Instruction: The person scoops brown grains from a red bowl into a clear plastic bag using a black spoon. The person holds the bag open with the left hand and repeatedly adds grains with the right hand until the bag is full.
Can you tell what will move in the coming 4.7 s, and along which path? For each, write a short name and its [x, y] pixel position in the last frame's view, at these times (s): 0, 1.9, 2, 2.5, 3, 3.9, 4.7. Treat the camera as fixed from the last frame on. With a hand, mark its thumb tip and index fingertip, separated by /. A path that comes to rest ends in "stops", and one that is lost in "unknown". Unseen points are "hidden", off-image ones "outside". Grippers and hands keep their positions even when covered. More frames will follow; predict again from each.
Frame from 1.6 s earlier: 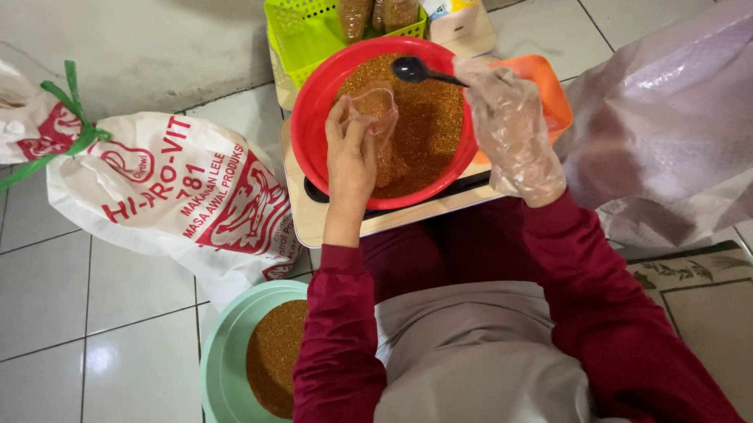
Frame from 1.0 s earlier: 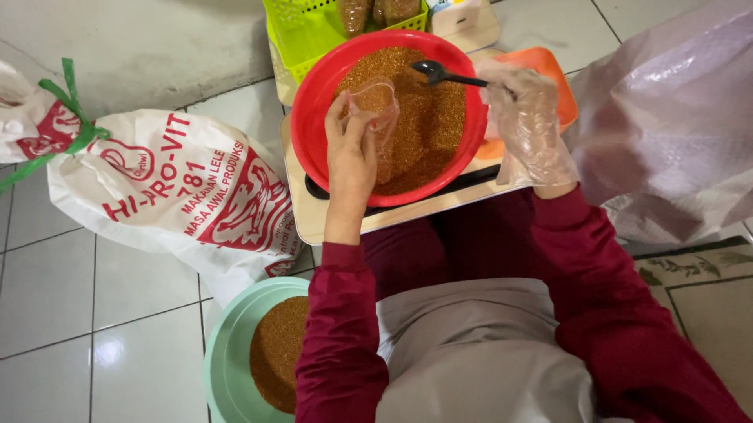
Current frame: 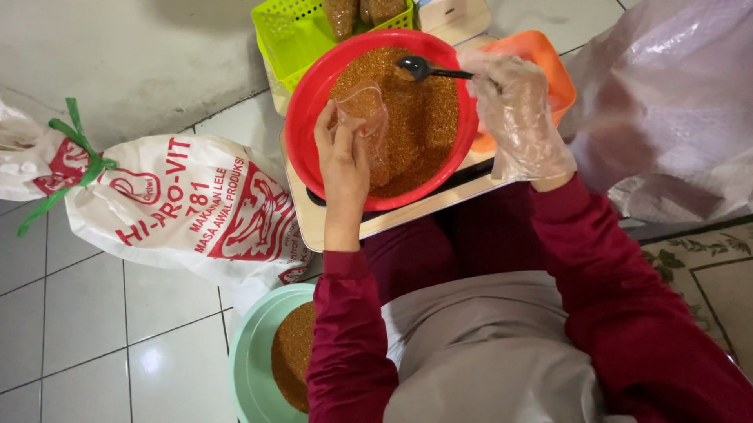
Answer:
black plastic spoon: [433, 72] [436, 82] [438, 89] [380, 89] [431, 82] [428, 86] [421, 88]
right hand: [485, 81]/[483, 62] [462, 72]/[463, 79] [485, 94]/[467, 80] [426, 85]/[412, 75] [461, 76]/[448, 82] [470, 82]/[448, 77] [472, 84]/[470, 90]

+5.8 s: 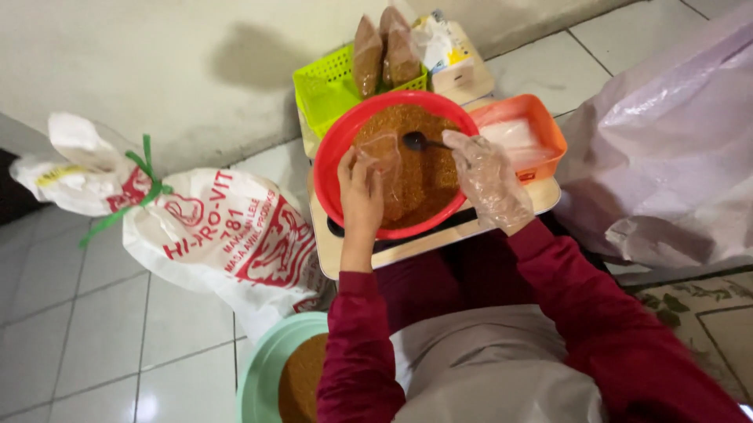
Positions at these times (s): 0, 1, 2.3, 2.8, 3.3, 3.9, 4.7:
black plastic spoon: [428, 143] [456, 127] [454, 137] [424, 122] [463, 131] [450, 129] [430, 133]
right hand: [475, 154]/[460, 151] [453, 140]/[481, 156] [480, 151]/[487, 155] [452, 136]/[456, 151] [503, 131]/[497, 121] [445, 133]/[427, 123] [452, 130]/[437, 118]

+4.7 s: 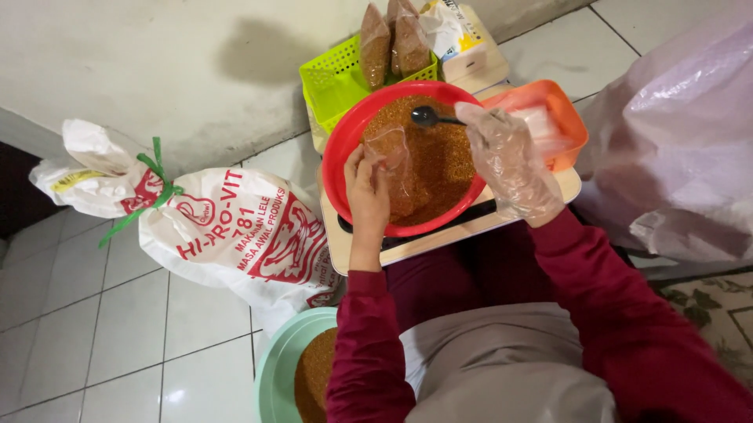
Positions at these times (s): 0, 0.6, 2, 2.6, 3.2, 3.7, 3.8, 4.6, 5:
black plastic spoon: [439, 119] [437, 130] [428, 129] [434, 128] [433, 98] [432, 136] [423, 131] [440, 115] [438, 104]
left hand: [380, 167]/[383, 158] [381, 167]/[383, 157] [381, 166]/[382, 156] [379, 166]/[381, 156] [379, 164]/[368, 144] [377, 164]/[375, 156] stops
right hand: [463, 114]/[447, 102] [454, 123]/[443, 114] [446, 148]/[449, 144] [452, 137]/[463, 134] [473, 131]/[470, 124] [450, 139]/[456, 143] [455, 132]/[448, 124] [461, 124]/[460, 123] [462, 134]/[461, 132]

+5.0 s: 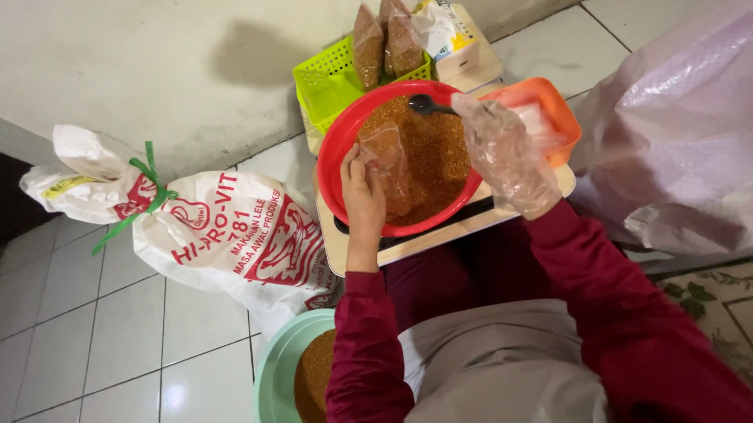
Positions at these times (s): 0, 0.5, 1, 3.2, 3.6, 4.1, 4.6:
black plastic spoon: [435, 108] [434, 117] [451, 128] [445, 116] [451, 115] [426, 119] [451, 126]
right hand: [459, 137]/[458, 135] [470, 121]/[476, 113] [470, 113]/[471, 116] [483, 111]/[489, 114] [470, 117]/[491, 113] [472, 122]/[477, 110] [460, 120]/[482, 117]

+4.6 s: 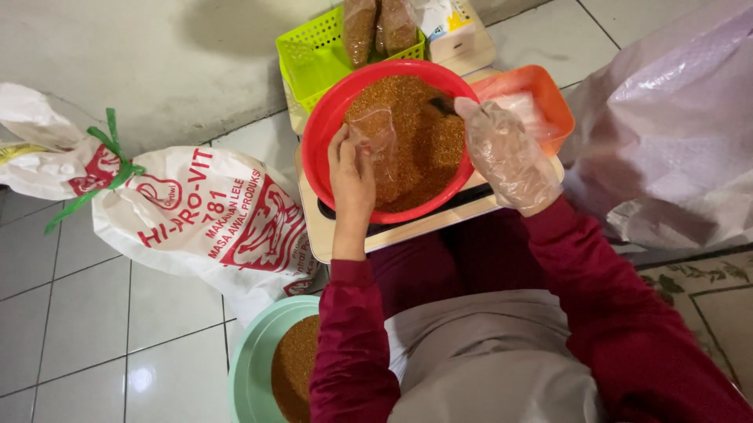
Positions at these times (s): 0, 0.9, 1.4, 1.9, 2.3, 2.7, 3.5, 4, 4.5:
black plastic spoon: [448, 109] [414, 98] [447, 102] [441, 89] [436, 94] [454, 104] [417, 90] [452, 106] [402, 100]
right hand: [458, 104]/[481, 101] [459, 106]/[442, 91] [490, 102]/[486, 89] [495, 139]/[486, 92] [490, 116]/[445, 95] [489, 96]/[484, 96] [468, 103]/[469, 89] [481, 111]/[470, 98] [454, 96]/[438, 92]

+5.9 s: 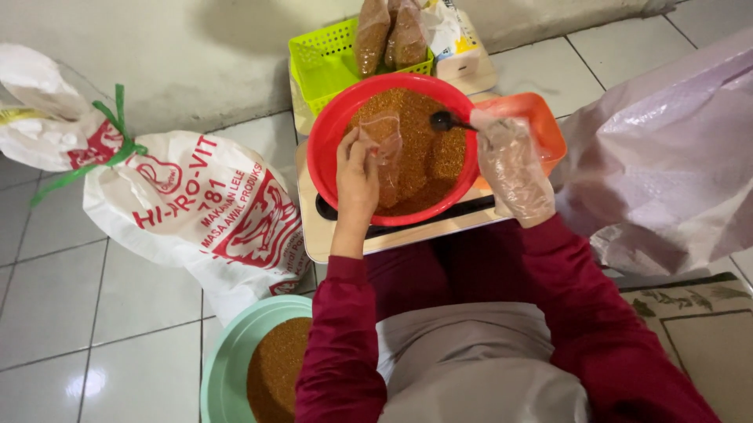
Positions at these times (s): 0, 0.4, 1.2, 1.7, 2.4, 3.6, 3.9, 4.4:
black plastic spoon: [455, 123] [451, 111] [448, 117] [450, 109] [420, 109] [454, 112] [457, 123] [454, 119]
right hand: [473, 129]/[466, 120] [484, 119]/[477, 105] [475, 134]/[479, 140] [475, 142]/[480, 140] [484, 128]/[474, 116] [470, 127]/[461, 124] [474, 136]/[465, 128] [491, 121]/[498, 110]

